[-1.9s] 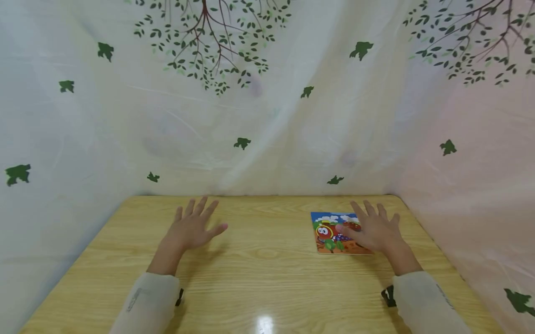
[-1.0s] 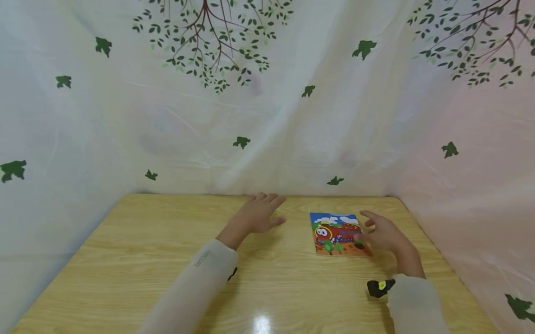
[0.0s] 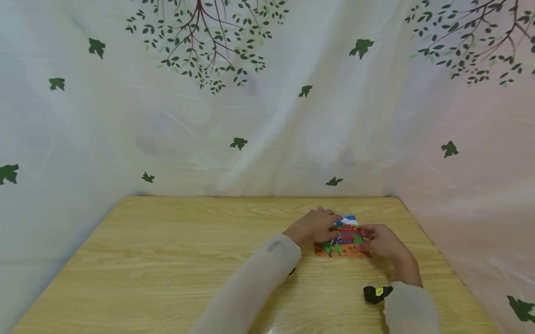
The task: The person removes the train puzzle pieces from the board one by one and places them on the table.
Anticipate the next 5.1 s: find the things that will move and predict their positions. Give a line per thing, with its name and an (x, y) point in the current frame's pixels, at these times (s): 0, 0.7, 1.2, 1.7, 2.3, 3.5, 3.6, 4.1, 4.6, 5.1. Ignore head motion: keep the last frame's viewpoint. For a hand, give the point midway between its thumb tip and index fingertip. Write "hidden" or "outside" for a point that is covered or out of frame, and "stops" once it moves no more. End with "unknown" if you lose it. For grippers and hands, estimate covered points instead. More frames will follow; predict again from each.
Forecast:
left hand: (343, 226) (351, 222) (354, 223) (348, 221) (324, 218) (318, 222) (318, 221) (317, 221) (318, 220) (322, 218)

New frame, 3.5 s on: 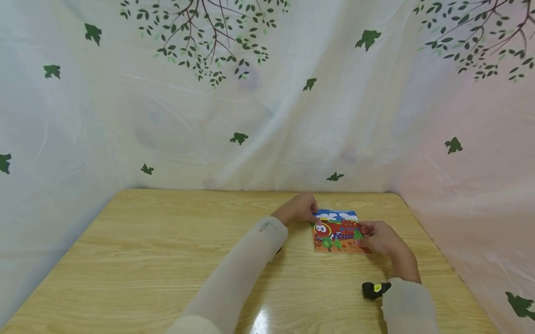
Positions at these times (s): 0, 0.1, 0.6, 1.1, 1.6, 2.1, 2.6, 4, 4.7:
puzzle corner piece with cloud and green-yellow patch: (321, 217) (321, 217) (321, 216) (321, 216) (321, 216) (320, 215) (321, 215) (315, 212) (299, 207)
left hand: (320, 219) (320, 218) (319, 218) (319, 217) (323, 215) (324, 216) (322, 216) (320, 209) (302, 203)

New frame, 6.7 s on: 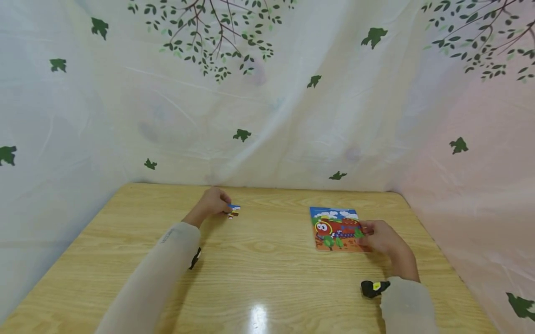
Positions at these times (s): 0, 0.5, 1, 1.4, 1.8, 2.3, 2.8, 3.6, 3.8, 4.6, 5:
left hand: (232, 207) (230, 208) (247, 200) (278, 201) (310, 214) (321, 219) (328, 219) (332, 219) stops

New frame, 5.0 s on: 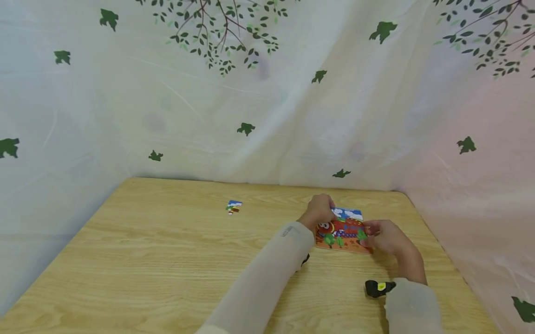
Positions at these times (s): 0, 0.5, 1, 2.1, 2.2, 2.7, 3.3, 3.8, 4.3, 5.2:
puzzle edge piece with blue sky and cloud: (339, 213) (339, 214) (337, 213) (338, 213) (338, 212) (338, 212) (334, 209) (324, 203) (296, 197) (259, 201)
left hand: (336, 214) (336, 213) (335, 213) (336, 212) (336, 212) (336, 212) (333, 206) (320, 200) (292, 195) (254, 197)
right hand: (363, 231) (357, 230) (350, 225) stops

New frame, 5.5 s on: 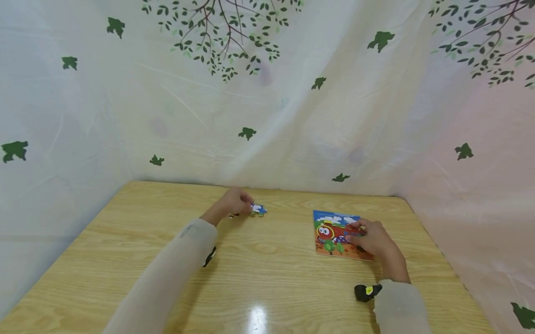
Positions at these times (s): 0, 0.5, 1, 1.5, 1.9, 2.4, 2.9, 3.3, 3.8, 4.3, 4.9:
left hand: (253, 206) (255, 209) (270, 204) (306, 208) (333, 217) (347, 224) (347, 227) (348, 228) stops

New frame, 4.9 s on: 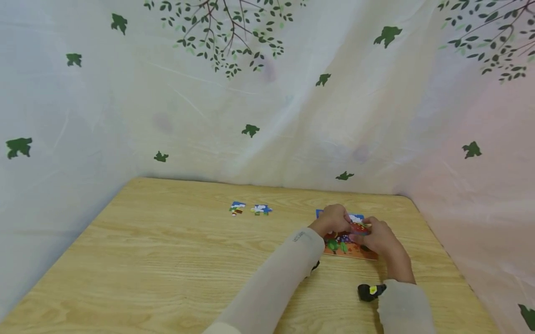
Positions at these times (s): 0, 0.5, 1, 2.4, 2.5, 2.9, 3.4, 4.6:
puzzle corner piece with cloud and red patch: (357, 221) (356, 221) (352, 219) (306, 210) (301, 210) (288, 210) (282, 210) (289, 213)
left hand: (352, 230) (350, 226) (344, 223) (305, 213) (300, 213) (285, 212) (279, 212) (285, 216)

